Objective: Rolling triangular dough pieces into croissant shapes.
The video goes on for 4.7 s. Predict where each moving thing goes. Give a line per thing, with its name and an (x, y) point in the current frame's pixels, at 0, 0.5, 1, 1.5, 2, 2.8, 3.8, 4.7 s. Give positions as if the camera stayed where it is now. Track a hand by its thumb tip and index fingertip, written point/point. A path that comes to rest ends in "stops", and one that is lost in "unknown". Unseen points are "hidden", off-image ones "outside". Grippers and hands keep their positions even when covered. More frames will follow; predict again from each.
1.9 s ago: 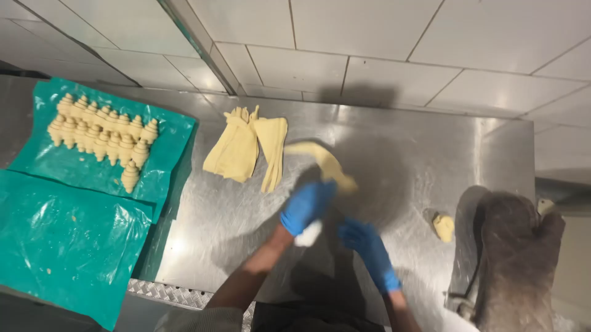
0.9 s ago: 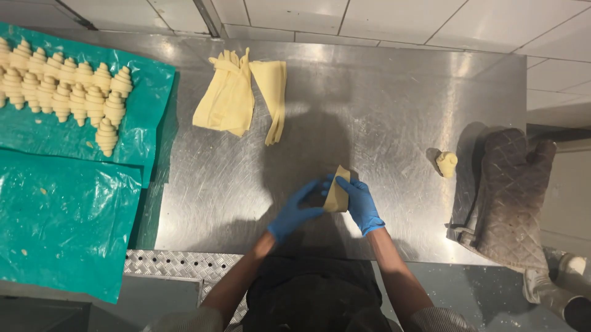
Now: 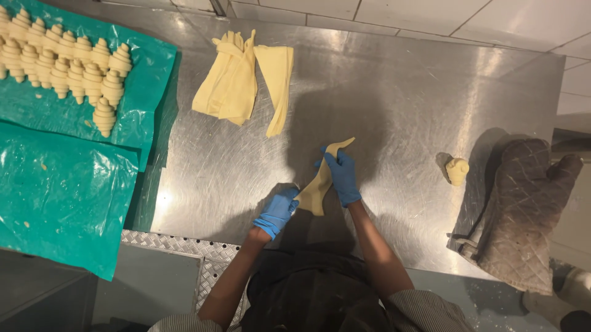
triangular croissant dough piece: (320, 182) (314, 172) (320, 161) (324, 154) (319, 160) (315, 169) (319, 165) (320, 163)
left hand: (298, 200)/(299, 194) (304, 215)/(303, 200) (311, 231)/(311, 193) (312, 231)/(314, 193) (295, 223)/(289, 185) (286, 241)/(292, 202) (297, 229)/(301, 189) (304, 209)/(308, 180)
right hand: (327, 154)/(323, 149) (324, 151)/(321, 144) (344, 115)/(336, 114) (359, 83)/(352, 83) (302, 216)/(319, 199) (283, 229)/(298, 208) (295, 221)/(304, 199) (307, 198)/(312, 187)

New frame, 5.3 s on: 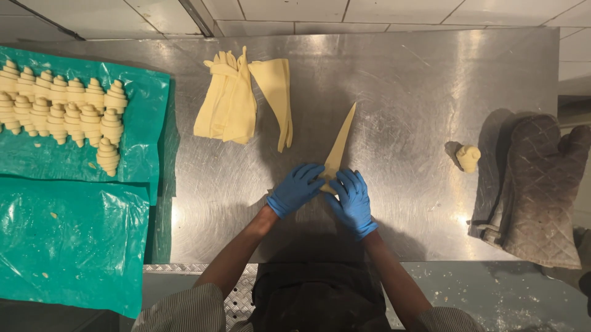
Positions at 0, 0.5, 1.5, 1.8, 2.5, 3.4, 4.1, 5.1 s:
triangular croissant dough piece: (334, 161) (340, 152) (354, 191) (354, 194) (360, 194) (361, 192) (361, 189) (102, 145)
left hand: (320, 191)/(323, 180) (333, 191)/(344, 168) (349, 195)/(355, 178) (352, 202)/(360, 185) (349, 197)/(360, 184) (357, 198)/(369, 182) (358, 196)/(369, 176) (114, 151)/(104, 141)
right hand: (328, 194)/(332, 183) (333, 186)/(340, 171) (364, 201)/(362, 162) (370, 208)/(367, 172) (376, 204)/(373, 171) (376, 196)/(376, 165) (379, 188)/(373, 163) (258, 156)/(256, 137)

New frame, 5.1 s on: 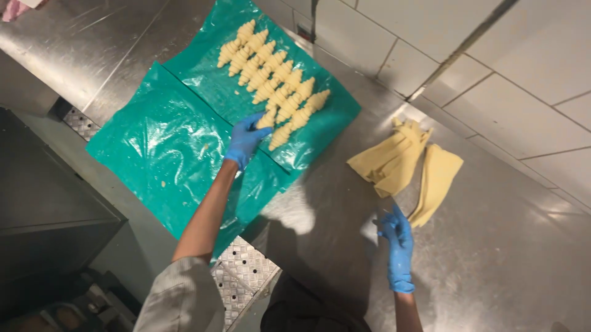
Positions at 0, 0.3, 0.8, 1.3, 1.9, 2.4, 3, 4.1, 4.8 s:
triangular croissant dough piece: hidden hidden hidden (422, 187) (429, 186) (444, 246) (445, 298) (453, 318) (456, 318)
triangular croissant dough piece: hidden hidden hidden (422, 187) (429, 186) (444, 246) (447, 297) (456, 317) (459, 317)
left hand: (273, 130)/(269, 116) (272, 123)/(268, 108) (269, 122)/(267, 102) (274, 127)/(253, 94) (314, 186)/(310, 166) (437, 286)/(436, 255) (434, 313)/(436, 319) outside (438, 331)/(445, 329)
right hand: (388, 226)/(394, 208) (388, 214)/(398, 199) (443, 191)/(454, 180) (427, 160)/(433, 149) (432, 168)/(437, 158) (447, 259)/(457, 249) (445, 325)/(456, 308) outside/(461, 330) outside

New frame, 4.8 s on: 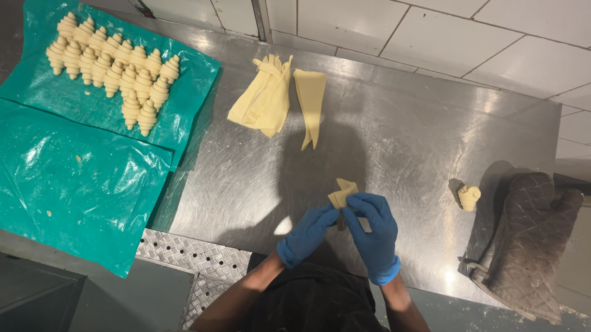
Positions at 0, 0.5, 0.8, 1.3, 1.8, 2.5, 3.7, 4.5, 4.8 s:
triangular croissant dough piece: (343, 195) (347, 191) (343, 191) (345, 195) (346, 193) (338, 195) (374, 207) (362, 201) (354, 210)
triangular croissant dough piece: (344, 193) (348, 190) (345, 189) (347, 193) (349, 192) (356, 194) (491, 147) (468, 137) (468, 137)
left hand: (335, 214)/(346, 211) (340, 213)/(345, 215) (338, 211)/(344, 214) (337, 212)/(340, 221) (346, 206)/(350, 200) (346, 209)/(347, 198) (359, 240)/(350, 206) (372, 224)/(360, 198) (357, 239)/(343, 221)
right hand: (345, 211)/(350, 200) (355, 207)/(357, 200) (350, 210)/(352, 199) (356, 207)/(355, 200) (357, 202)/(355, 193) (356, 203)/(356, 196) (533, 132)/(543, 143) (391, 186)/(358, 188) (364, 187)/(355, 179)

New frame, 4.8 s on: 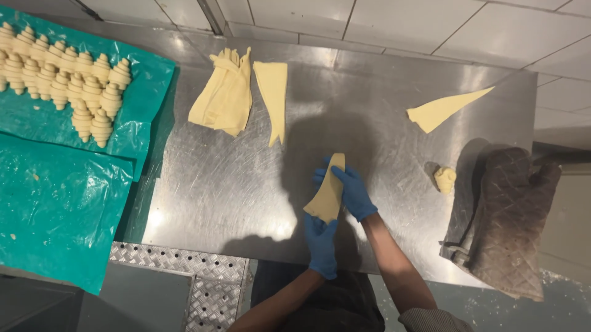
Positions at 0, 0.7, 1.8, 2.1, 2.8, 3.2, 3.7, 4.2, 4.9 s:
triangular croissant dough piece: (328, 192) (325, 184) (322, 164) (322, 176) (322, 177) (324, 175) (322, 164) (324, 159) (322, 164)
left hand: (334, 220)/(320, 204) (341, 245)/(332, 212) (343, 244)/(327, 211) (327, 240)/(302, 201) (325, 254)/(309, 212) (327, 268)/(316, 224) (330, 249)/(318, 201) (328, 236)/(320, 192) (316, 204)/(319, 188)
right hand: (335, 167)/(327, 160) (324, 170)/(317, 161) (325, 81)/(316, 87) (347, 121)/(346, 109) (328, 239)/(337, 215) (312, 248)/(322, 223) (314, 227)/(324, 202) (319, 217)/(324, 194) (324, 204)/(326, 194)

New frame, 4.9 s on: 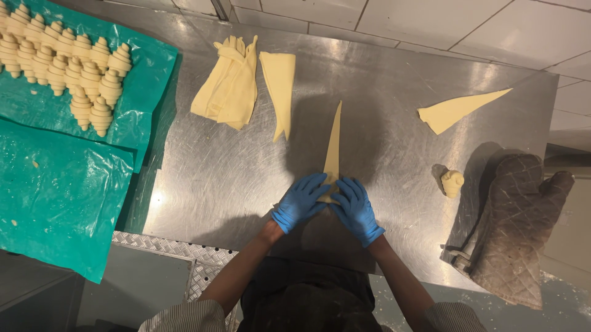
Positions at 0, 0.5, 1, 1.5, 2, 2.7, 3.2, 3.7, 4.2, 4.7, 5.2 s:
triangular croissant dough piece: (331, 164) (334, 156) (335, 173) (338, 190) (336, 198) (345, 197) (343, 195) (348, 194) (346, 194) (342, 193) (236, 170)
left hand: (324, 204)/(327, 188) (329, 193)/(341, 175) (327, 176)/(331, 165) (329, 197)/(335, 181) (333, 205)/(343, 190) (335, 201)/(345, 188) (337, 201)/(348, 189) (339, 201)/(351, 185) (339, 199)/(351, 184) (334, 202)/(347, 184) (225, 177)/(237, 159)
right hand: (332, 205)/(334, 195) (340, 191)/(342, 178) (337, 186)/(338, 152) (351, 202)/(349, 169) (347, 205)/(345, 169) (358, 206)/(358, 171) (357, 202)/(355, 171) (361, 199)/(359, 170) (364, 194)/(363, 167) (360, 187)/(354, 182) (264, 162)/(260, 139)

